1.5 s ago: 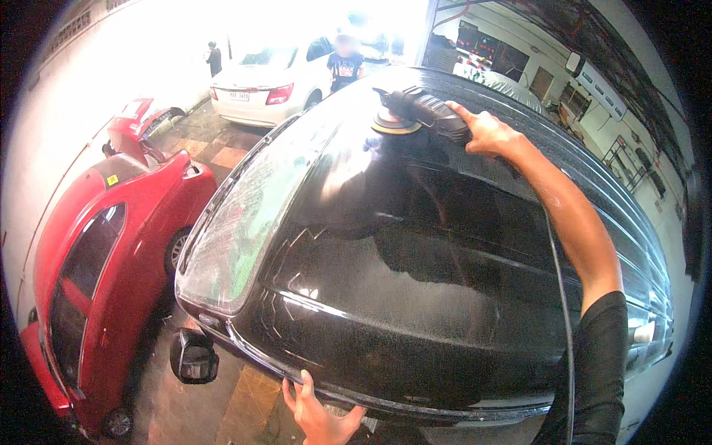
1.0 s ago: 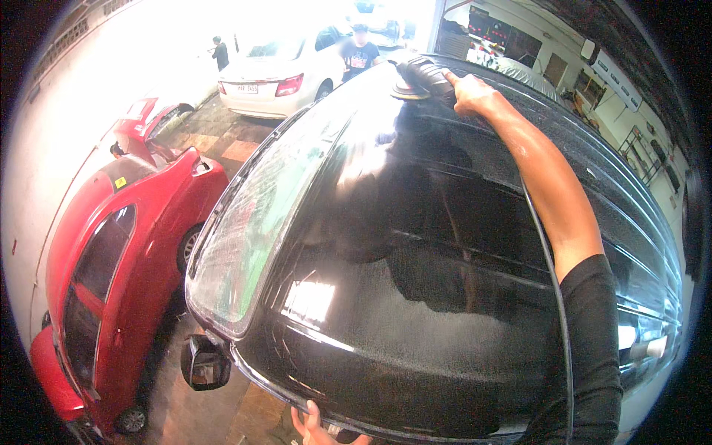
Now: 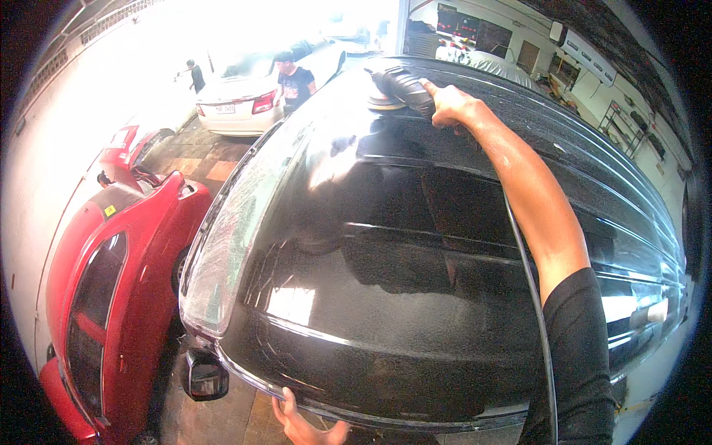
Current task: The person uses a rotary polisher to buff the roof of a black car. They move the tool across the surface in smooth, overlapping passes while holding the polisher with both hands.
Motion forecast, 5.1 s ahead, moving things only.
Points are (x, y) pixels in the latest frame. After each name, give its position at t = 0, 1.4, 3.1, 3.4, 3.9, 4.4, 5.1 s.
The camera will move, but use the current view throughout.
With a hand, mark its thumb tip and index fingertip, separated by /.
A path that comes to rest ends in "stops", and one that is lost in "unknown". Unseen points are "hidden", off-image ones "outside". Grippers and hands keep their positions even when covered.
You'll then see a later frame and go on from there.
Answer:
black corded rotary polisher: (408, 90) (393, 83) (426, 93) (427, 89) (412, 87) (399, 79) (386, 82)
right hand: (444, 118)/(422, 76) (421, 106)/(403, 70) (456, 124)/(436, 77) (451, 125)/(442, 80) (440, 114)/(421, 70) (433, 100)/(418, 62) (413, 102)/(398, 64)

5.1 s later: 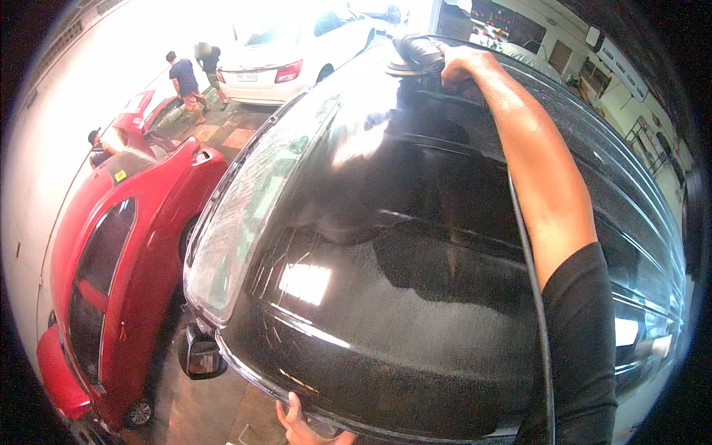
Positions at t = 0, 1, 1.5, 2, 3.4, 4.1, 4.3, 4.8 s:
black corded rotary polisher: (425, 58) (487, 79) (475, 74) (435, 68) (381, 68) (389, 78) (387, 87) (367, 88)
left hand: (351, 426)/(294, 396) (359, 412)/(302, 391) (369, 414)/(315, 396) (370, 413)/(321, 397) (370, 410)/(321, 393) (376, 407)/(329, 390) (377, 404)/(328, 387) (377, 406)/(334, 389)
right hand: (454, 83)/(438, 41) (514, 111)/(503, 59) (494, 114)/(491, 63) (464, 99)/(448, 46) (419, 95)/(397, 44) (432, 110)/(405, 53) (438, 117)/(405, 53) (418, 115)/(384, 55)

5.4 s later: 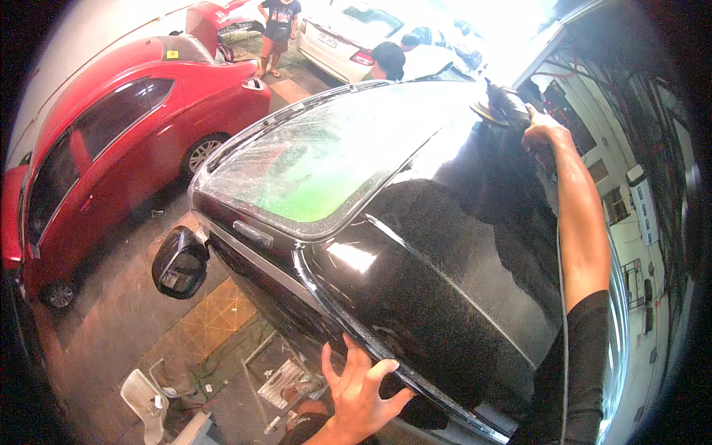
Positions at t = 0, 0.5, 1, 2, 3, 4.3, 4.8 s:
black corded rotary polisher: (512, 111) (508, 120) (517, 136) (512, 124) (515, 156) (513, 150) (526, 141)
left hand: (414, 384)/(390, 361) (420, 377)/(396, 349) (418, 375)/(395, 345) (419, 377)/(395, 349) (416, 373)/(392, 343) (414, 377)/(389, 350) (414, 380)/(388, 353)
right hand: (530, 144)/(528, 99) (533, 158)/(525, 107) (551, 181)/(540, 121) (548, 170)/(538, 115) (560, 222)/(545, 149) (550, 160)/(538, 143) (551, 147)/(542, 135)

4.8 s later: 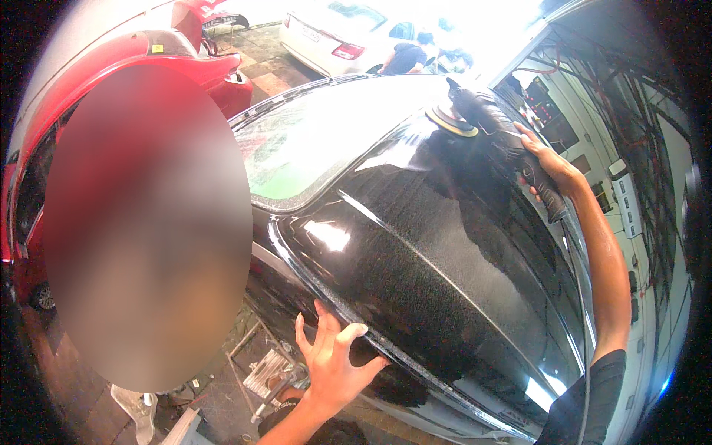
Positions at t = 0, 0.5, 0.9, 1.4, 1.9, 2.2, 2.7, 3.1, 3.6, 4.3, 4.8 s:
black corded rotary polisher: (497, 128) (489, 123) (484, 127) (472, 133) (469, 127) (465, 120) (471, 113) (467, 103) (479, 101) (493, 100) (519, 131)
left hand: (389, 355)/(362, 325) (388, 356)/(361, 326) (389, 353)/(362, 321) (387, 353)/(360, 320) (383, 356)/(360, 323) (385, 359)/(361, 325) (385, 362)/(363, 328) (379, 363)/(362, 330) (373, 367)/(358, 342) (373, 354)/(361, 331) (359, 366)/(355, 340)
right hand: (522, 132)/(514, 123) (513, 125)/(508, 117) (507, 134)/(501, 125) (494, 148)/(495, 127) (483, 134)/(489, 119) (478, 123)/(487, 112) (477, 112)/(487, 105) (473, 102)/(483, 94) (487, 98)/(494, 94) (496, 100)/(509, 100) (525, 134)/(534, 131)

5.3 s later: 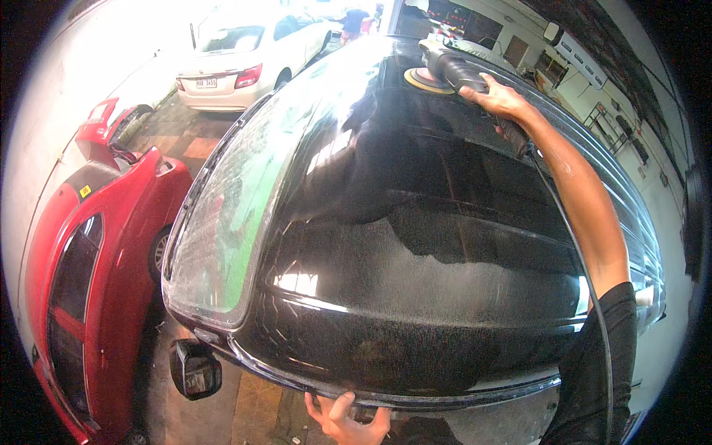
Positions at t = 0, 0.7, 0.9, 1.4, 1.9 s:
black corded rotary polisher: (462, 76) (403, 78) (404, 85) (448, 90) (459, 90)
left hand: (374, 403)/(349, 395) (384, 398)/(348, 392) (385, 396)/(350, 389) (388, 393)/(347, 384) (391, 390)/(350, 383)
right hand: (462, 91)/(483, 71) (407, 103)/(422, 60) (414, 117)/(421, 63) (461, 130)/(471, 79) (466, 124)/(482, 79)

